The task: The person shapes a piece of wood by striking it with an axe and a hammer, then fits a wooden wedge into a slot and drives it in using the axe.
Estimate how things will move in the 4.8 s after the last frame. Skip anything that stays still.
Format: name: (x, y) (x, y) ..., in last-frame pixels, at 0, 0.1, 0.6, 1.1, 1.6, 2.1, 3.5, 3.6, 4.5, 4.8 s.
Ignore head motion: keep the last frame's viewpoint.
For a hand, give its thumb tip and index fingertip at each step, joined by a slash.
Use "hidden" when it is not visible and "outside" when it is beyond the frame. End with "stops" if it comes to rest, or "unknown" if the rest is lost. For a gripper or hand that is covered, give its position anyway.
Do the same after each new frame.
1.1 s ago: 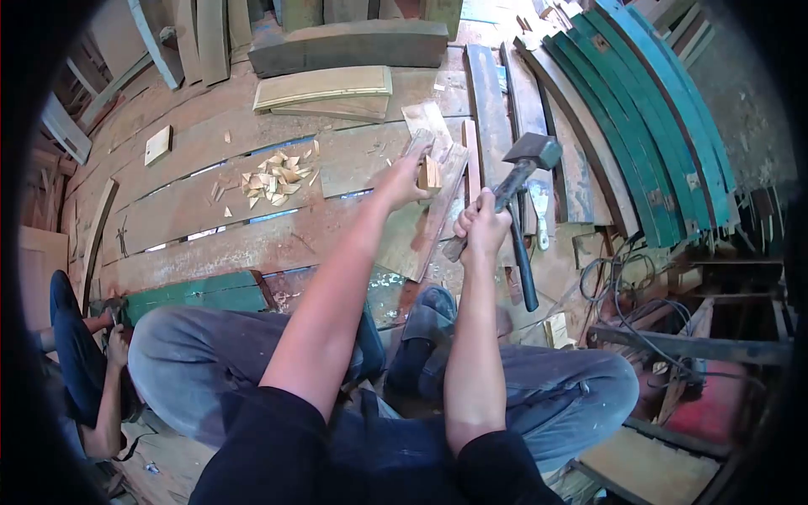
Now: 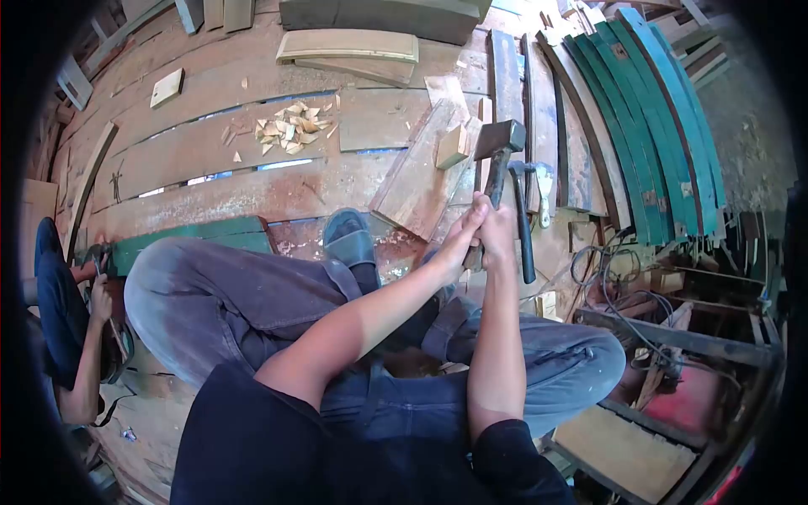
axe with dark handle: (497, 173) (498, 167) (484, 157) (467, 156) (486, 151) (504, 170) (475, 176) (472, 178) (463, 182) (466, 181)
small pale wood block: (452, 146) (452, 146) (452, 146) (452, 146) (452, 146) (382, 137) (431, 165) (430, 160) (424, 171) (425, 164)
left hand: (478, 208)/(488, 219) (483, 197)/(494, 200) (467, 192)/(478, 195) (451, 195)/(477, 211) (472, 200)/(470, 179) (388, 144)/(379, 113) (433, 169)/(437, 149) (432, 164)/(434, 144) (422, 172)/(425, 148) (422, 161)/(426, 151)
right hand: (481, 192)/(477, 210) (479, 188)/(475, 205) (468, 178)/(465, 189) (452, 182)/(449, 196) (465, 179)/(461, 196) (483, 183)/(482, 202) (455, 198)/(458, 219) (452, 199)/(455, 220) (445, 206)/(450, 224) (446, 205)/(451, 224)

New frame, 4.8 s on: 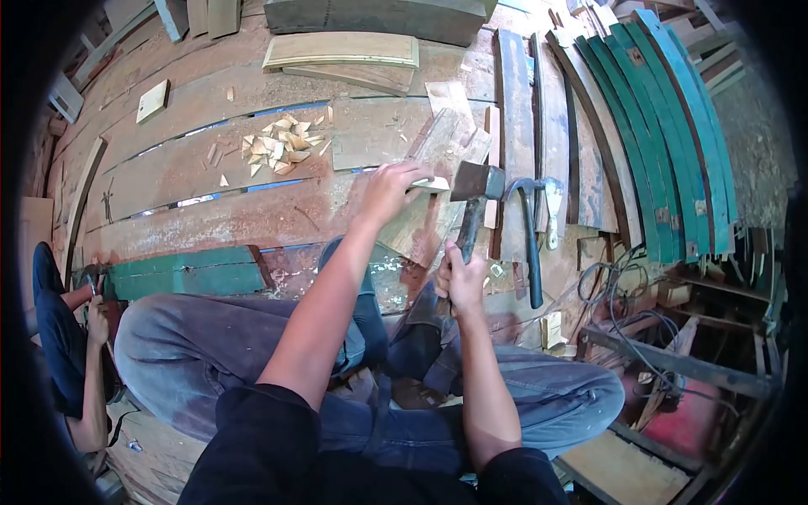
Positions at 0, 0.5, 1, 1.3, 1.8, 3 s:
axe with dark handle: (472, 216) (457, 218) (499, 217) (465, 235) (458, 222) (509, 217)
right hand: (449, 243)/(454, 265) (437, 251)/(440, 270) (462, 238)/(458, 254) (445, 260)/(446, 279) (442, 249)/(445, 267) (470, 234)/(462, 259)

